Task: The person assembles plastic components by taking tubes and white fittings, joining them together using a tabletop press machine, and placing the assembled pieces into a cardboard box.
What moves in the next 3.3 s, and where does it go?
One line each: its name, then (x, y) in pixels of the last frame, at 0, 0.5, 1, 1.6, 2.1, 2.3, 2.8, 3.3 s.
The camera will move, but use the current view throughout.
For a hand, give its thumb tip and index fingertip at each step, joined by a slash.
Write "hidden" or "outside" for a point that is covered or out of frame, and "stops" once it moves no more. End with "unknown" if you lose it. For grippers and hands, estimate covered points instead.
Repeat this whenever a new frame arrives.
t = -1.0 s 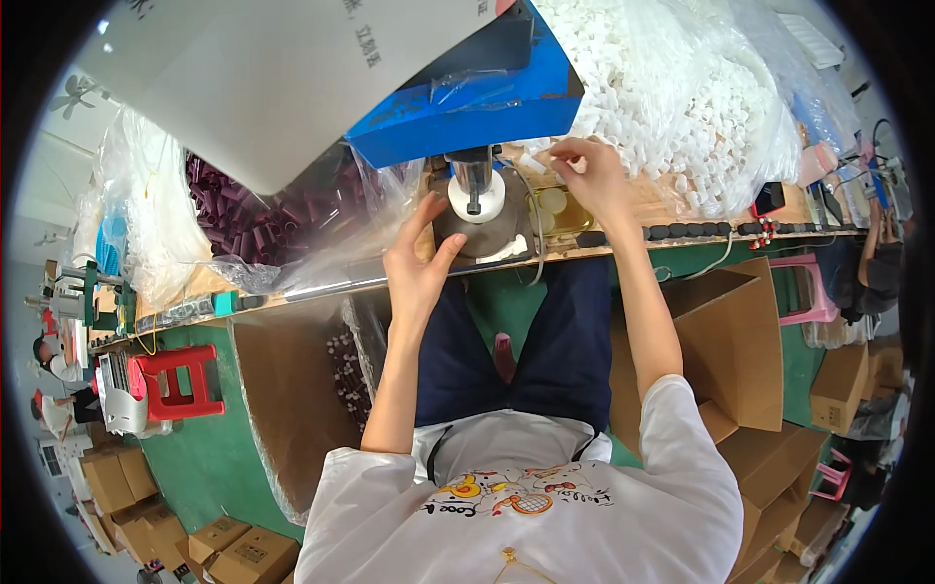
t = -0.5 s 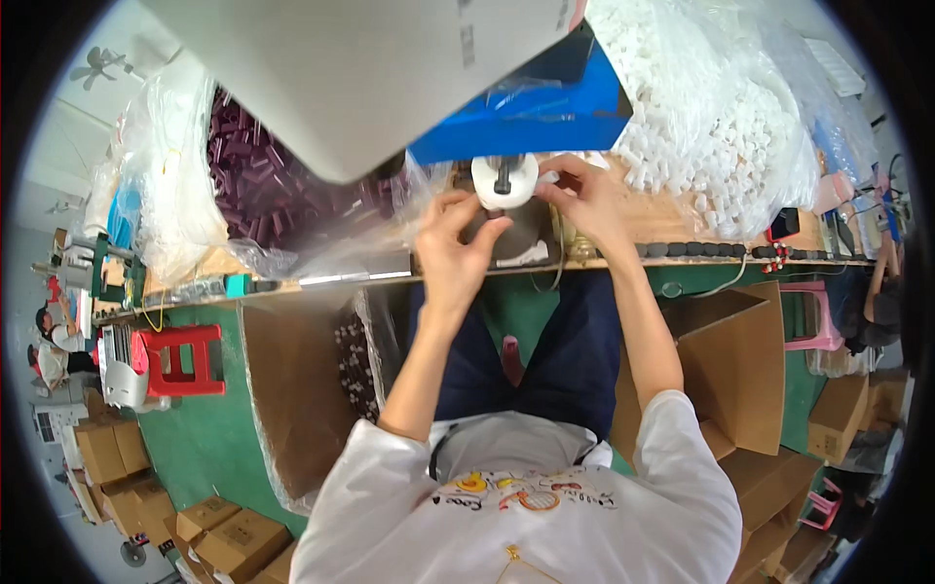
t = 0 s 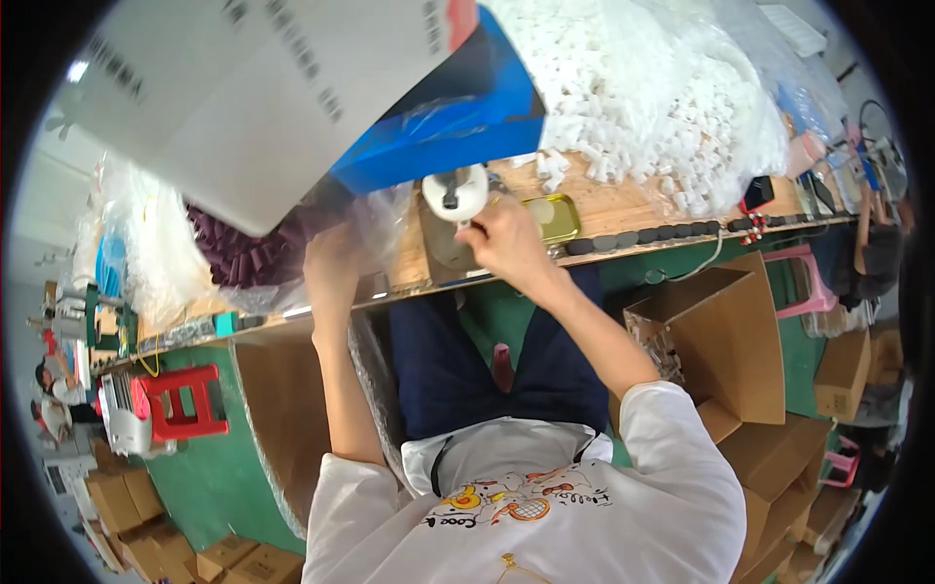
dark purple tube: hidden (427, 230) (436, 224) (463, 232) hidden hidden hidden hidden
small white plastic fitting: hidden hidden (549, 208) (472, 226) hidden hidden hidden hidden
left hand: (350, 249)/(341, 222) (431, 241)/(418, 214) (454, 223)/(438, 208) (479, 238)/(468, 218) (470, 234)/(462, 217) (463, 240)/(459, 220) (443, 260)/(402, 227) (459, 238)/(442, 226)
right hand: (463, 233)/(464, 218) (650, 175)/(649, 172) (567, 209)/(567, 200) (487, 221)/(481, 202) (533, 201)/(526, 173) (663, 143)/(666, 128) (644, 147)/(653, 138) (618, 173)/(621, 158)

